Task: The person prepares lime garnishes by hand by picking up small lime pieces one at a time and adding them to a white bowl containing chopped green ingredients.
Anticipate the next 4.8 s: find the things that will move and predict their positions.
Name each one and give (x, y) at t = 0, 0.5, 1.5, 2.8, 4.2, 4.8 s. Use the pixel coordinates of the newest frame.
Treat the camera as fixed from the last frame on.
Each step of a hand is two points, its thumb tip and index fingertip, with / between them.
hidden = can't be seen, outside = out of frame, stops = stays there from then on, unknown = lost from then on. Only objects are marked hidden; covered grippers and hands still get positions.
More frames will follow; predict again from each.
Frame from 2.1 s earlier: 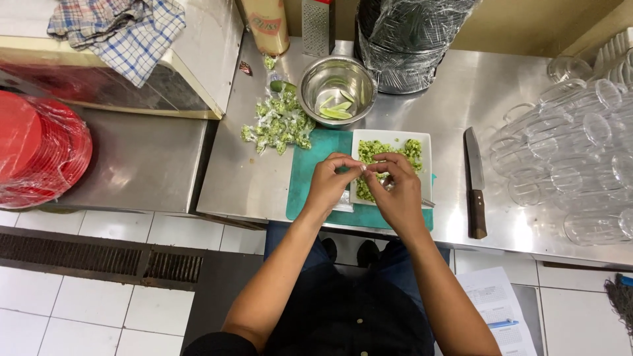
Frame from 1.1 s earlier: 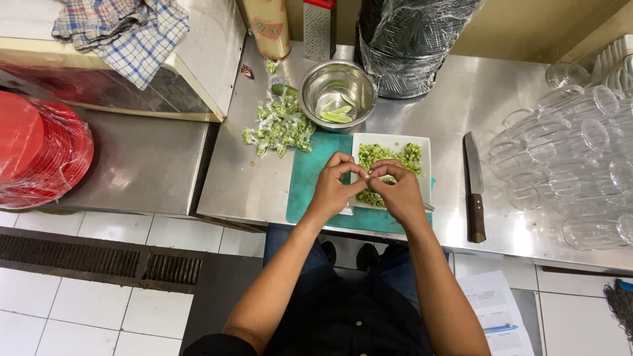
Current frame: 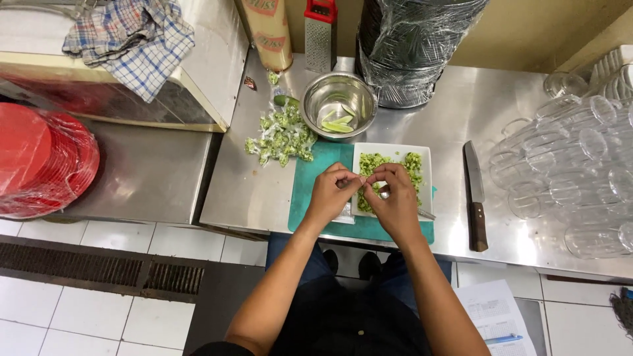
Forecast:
small knotted plastic bag of chopped greens: (364, 182) (367, 182) hidden (290, 167) stops
small clear plastic bag: hidden hidden hidden (351, 189) (373, 177) (362, 189)
plastic bag packet with blue label: hidden (329, 195) (329, 195) (344, 199) (322, 198) (322, 198)
left hand: (362, 182)/(360, 181) (368, 183)/(375, 178) (301, 154)/(284, 152) (351, 199)/(355, 174) (367, 185)/(370, 184) (363, 171)/(367, 169)
right hand: (368, 185)/(369, 184) (370, 187)/(373, 189) (373, 183)/(372, 179) (360, 182)/(354, 184) (379, 173)/(381, 171) (360, 204)/(364, 204)

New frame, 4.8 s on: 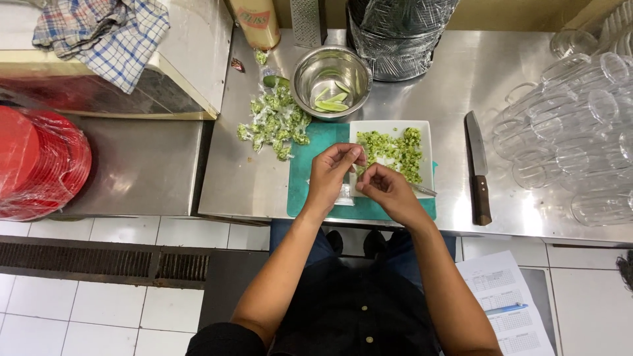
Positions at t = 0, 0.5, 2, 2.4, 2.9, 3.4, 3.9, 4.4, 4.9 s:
small clear plastic bag: (358, 168) (363, 183) (365, 162) (365, 165) (366, 168) (368, 176) (358, 165) (362, 166) (365, 165)
left hand: (358, 150)/(362, 147) (373, 180)/(373, 174) (357, 163)/(363, 162) (366, 165)/(364, 156) (359, 164)/(366, 167) (361, 164)/(363, 164) (351, 162)/(343, 146) (351, 167)/(356, 152) (361, 169)/(351, 140)
right hand: (357, 184)/(361, 184) (371, 167)/(368, 162) (372, 162)/(376, 162) (369, 163)/(376, 159) (371, 168)/(374, 156) (381, 172)/(372, 154) (360, 179)/(361, 153) (372, 161)/(378, 153) (376, 163)/(377, 154)

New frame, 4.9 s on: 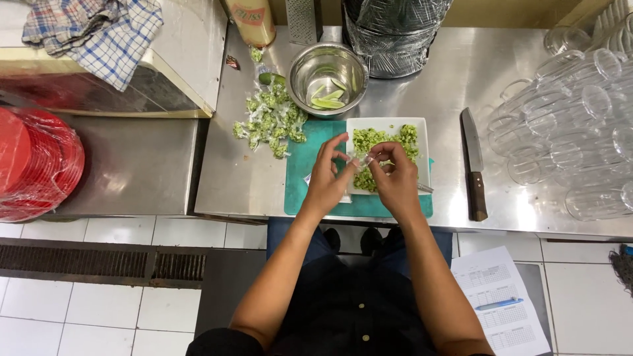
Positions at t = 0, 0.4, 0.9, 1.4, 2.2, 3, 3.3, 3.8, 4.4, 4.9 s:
metal spoon: (422, 187) (422, 187) (422, 187) (422, 187) (422, 187) (399, 164) (391, 163) (393, 160) (404, 159) (392, 157)
left hand: (358, 166)/(347, 137) (357, 167)/(361, 159) (364, 168)/(364, 161) (366, 165)/(366, 156) (351, 160)/(354, 153) (349, 157)/(352, 154) (351, 158)/(354, 154) (354, 157)/(356, 155) (353, 158)/(357, 156) (368, 167)/(368, 158)
right hand: (372, 161)/(373, 151) (373, 156)/(377, 147) (372, 157)/(378, 145) (364, 165)/(358, 163) (419, 176)/(426, 163) (414, 165)/(405, 162) (405, 163)/(392, 162) (410, 160)/(397, 162) (432, 156)/(420, 157) (411, 145)/(398, 151)

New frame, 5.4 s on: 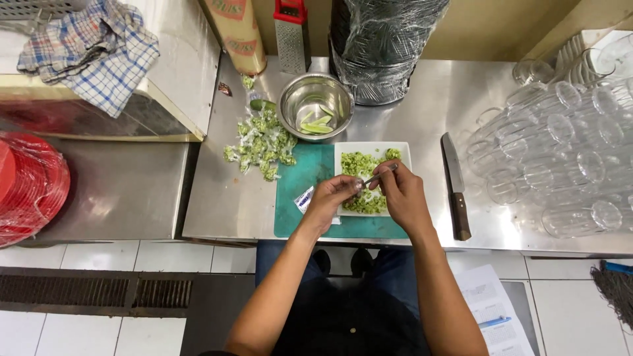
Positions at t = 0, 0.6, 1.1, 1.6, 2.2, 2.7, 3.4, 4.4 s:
small clear plastic bag: (358, 187) (354, 184) (350, 184) (344, 181) (353, 184) (356, 185) stops
metal spoon: (376, 177) (401, 167) (387, 185) (376, 184) (393, 180) (377, 177) (397, 161) (385, 180)
left hand: (361, 188)/(361, 180) (352, 181)/(356, 177) (347, 180)/(354, 176) (343, 176)/(349, 173) (351, 180)/(354, 175) (358, 183)/(359, 178) (353, 180)/(361, 179) (361, 184)/(365, 182)
right hand: (384, 167)/(372, 174) (420, 168)/(407, 170) (404, 178)/(391, 183) (398, 177)/(385, 181) (407, 170)/(394, 174) (389, 171)/(378, 179) (414, 170)/(401, 177) (386, 176)/(378, 181)

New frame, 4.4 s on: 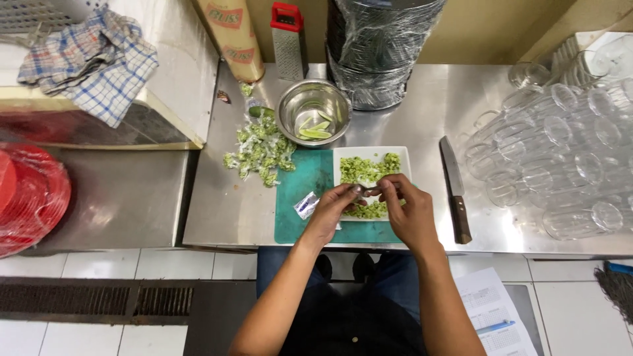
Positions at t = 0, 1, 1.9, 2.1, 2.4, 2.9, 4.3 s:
metal spoon: (377, 189) (381, 187) (388, 189) (386, 189) (377, 190) (409, 185) hidden
right hand: (385, 181)/(377, 186) (399, 177)/(388, 184) (407, 181)/(395, 189) (400, 184)/(391, 191) (390, 184)/(382, 191) (426, 181)/(417, 186) (377, 187)/(372, 185)

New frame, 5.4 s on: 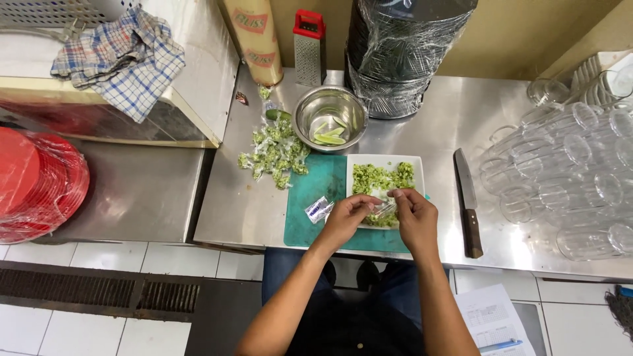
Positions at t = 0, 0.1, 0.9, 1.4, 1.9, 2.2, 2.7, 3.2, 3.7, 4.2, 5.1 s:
small clear plastic bag: (384, 208) (385, 207) (383, 204) (388, 203) (383, 206) (382, 208) (382, 207) (380, 206) (380, 205) (373, 199) (384, 245)
left hand: (375, 206)/(382, 200) (379, 210)/(384, 201) (380, 213)/(387, 214) (379, 214)/(385, 219) (383, 214)/(386, 219) (380, 207)/(382, 221) (380, 213)/(375, 224) (376, 214)/(377, 212) (375, 202)/(378, 197) (375, 192)/(380, 189) (386, 243)/(389, 242)
right hand: (399, 194)/(387, 196) (396, 193)/(384, 196) (387, 191)/(380, 189) (403, 191)/(398, 190) (390, 198)/(387, 196) (409, 196)/(400, 184) (394, 210)/(384, 218) (385, 199)/(385, 224) (391, 197)/(387, 217) (378, 201)/(373, 209) (378, 231)/(377, 232)

